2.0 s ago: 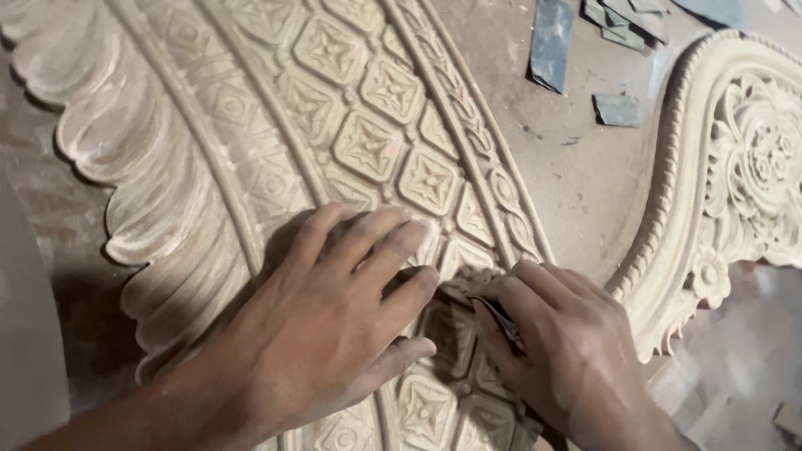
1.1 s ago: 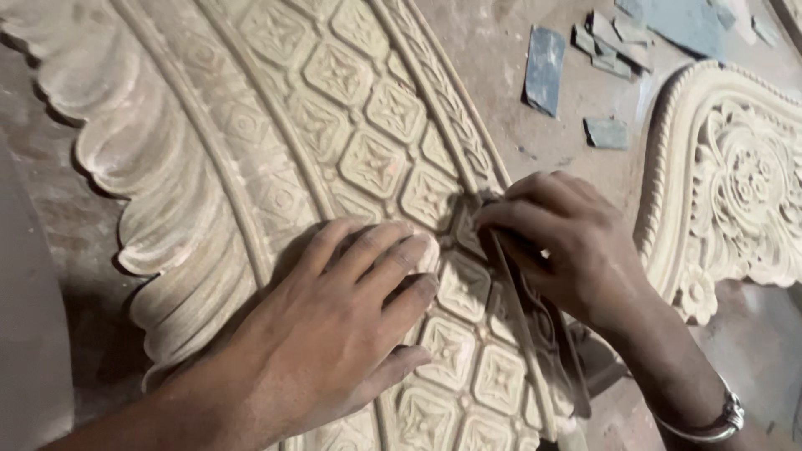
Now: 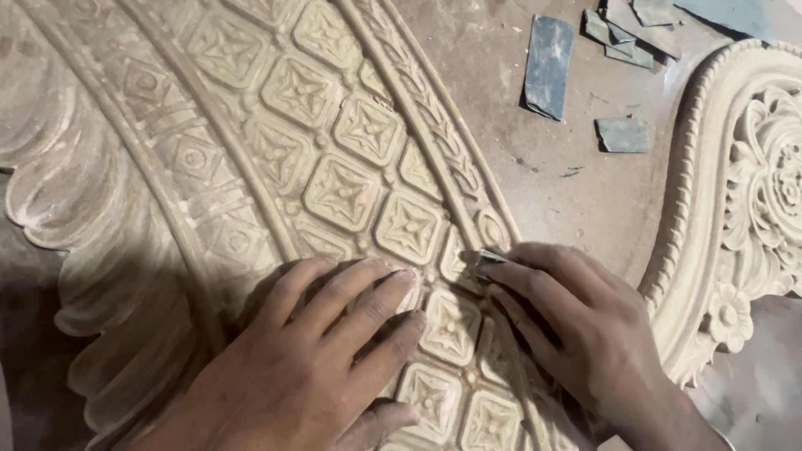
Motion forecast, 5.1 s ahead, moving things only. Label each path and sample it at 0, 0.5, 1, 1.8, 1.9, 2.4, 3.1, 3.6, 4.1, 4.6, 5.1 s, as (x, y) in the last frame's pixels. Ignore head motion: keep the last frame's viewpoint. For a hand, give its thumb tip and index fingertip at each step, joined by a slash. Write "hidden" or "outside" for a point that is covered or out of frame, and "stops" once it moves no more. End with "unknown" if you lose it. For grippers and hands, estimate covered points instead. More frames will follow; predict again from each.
small folded gray sandpaper piece: (489, 263) (511, 279) (506, 285) (463, 181) (460, 181) (478, 427) outside outside outside (469, 284) (463, 262)
left hand: (414, 418)/(409, 324) (414, 418)/(412, 323) (408, 417)/(411, 313) (420, 415)/(421, 318) (424, 412)/(419, 319) (424, 408)/(446, 369) outside outside outside (404, 372)/(404, 323) (393, 356)/(382, 294)
right hand: (508, 303)/(507, 274) (509, 298)/(501, 272) (487, 275)/(490, 266) (457, 211)/(464, 207) (478, 210)/(479, 200) (523, 423)/(475, 349) outside outside outside (483, 309)/(478, 282) (468, 274)/(460, 250)

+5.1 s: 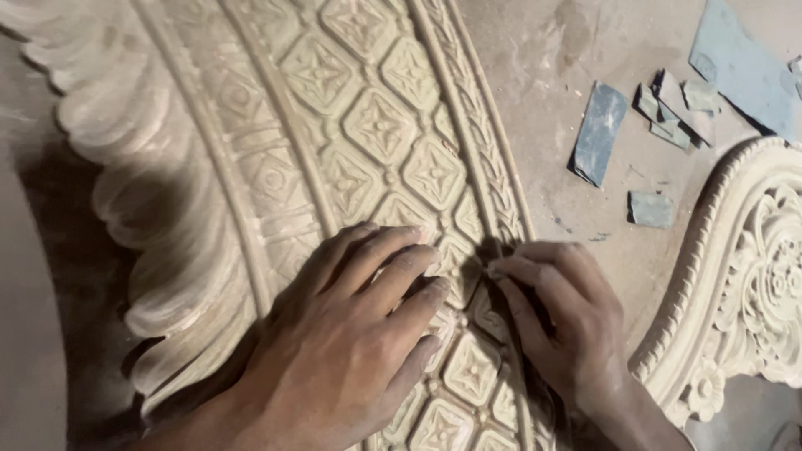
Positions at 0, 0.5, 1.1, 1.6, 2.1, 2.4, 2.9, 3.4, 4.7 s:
small folded gray sandpaper piece: (496, 271) (474, 267) (483, 245) (457, 227) (466, 225) (450, 224) (445, 226) (460, 262) (397, 246)
left hand: (433, 341)/(428, 286) (434, 343)/(431, 277) (429, 338)/(431, 277) (426, 337)/(433, 276) (422, 328)/(416, 262) (417, 317)/(404, 259) (412, 319)/(400, 255) (404, 326)/(400, 260) (377, 376)/(380, 201)
right hand: (497, 282)/(496, 260) (479, 287)/(483, 266) (487, 259)/(487, 241) (464, 260)/(465, 235) (477, 253)/(472, 233) (456, 253)/(453, 239) (449, 269)/(446, 242) (461, 299)/(458, 274) (382, 326)/(392, 274)

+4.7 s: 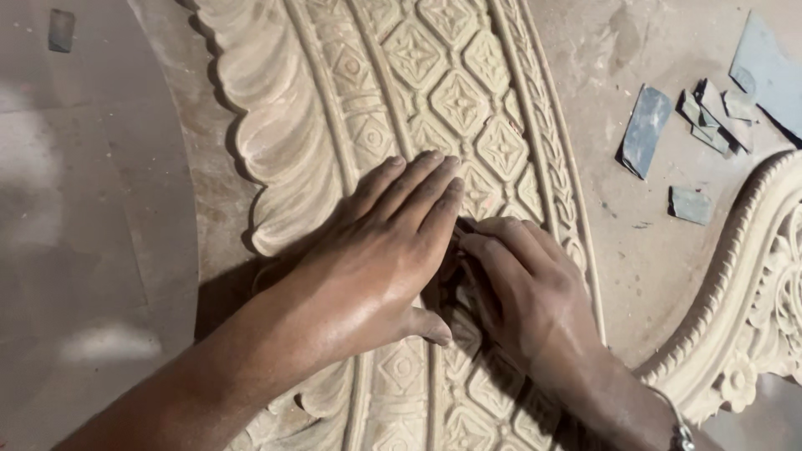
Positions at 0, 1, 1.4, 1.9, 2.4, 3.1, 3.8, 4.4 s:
small folded gray sandpaper piece: (465, 228) (454, 224) (453, 273) (474, 185) (476, 187) (499, 188) (490, 204) (540, 171)
left hand: (438, 342)/(451, 190) (451, 341)/(435, 168) (429, 331)/(425, 176) (447, 325)/(433, 184) (456, 322)/(438, 184) (456, 307)/(458, 217) (464, 295)/(455, 206) (467, 291)/(458, 207)
right hand: (447, 297)/(459, 251) (465, 258)/(459, 225) (462, 291)/(463, 273) (484, 229)/(486, 203) (476, 225)/(476, 189) (518, 235)/(514, 201) (487, 230)/(493, 210) (533, 198)/(535, 180)

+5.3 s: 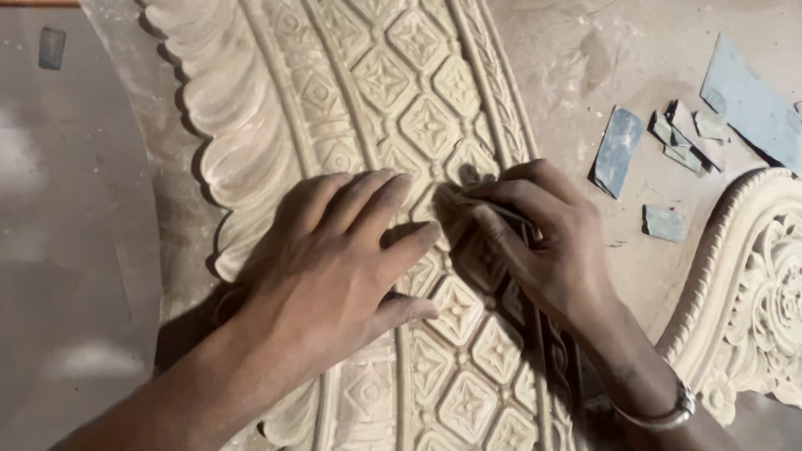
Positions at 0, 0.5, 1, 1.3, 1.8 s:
small folded gray sandpaper piece: (482, 198) (471, 212) (461, 184) (464, 182) (441, 179)
left hand: (426, 317)/(425, 232) (428, 321)/(425, 235) (429, 300)/(415, 236) (435, 292)/(413, 227) (416, 266)/(396, 202)
right hand: (483, 218)/(482, 199) (476, 235)/(477, 214) (466, 224)/(456, 198) (482, 230)/(476, 204) (465, 221)/(457, 193)

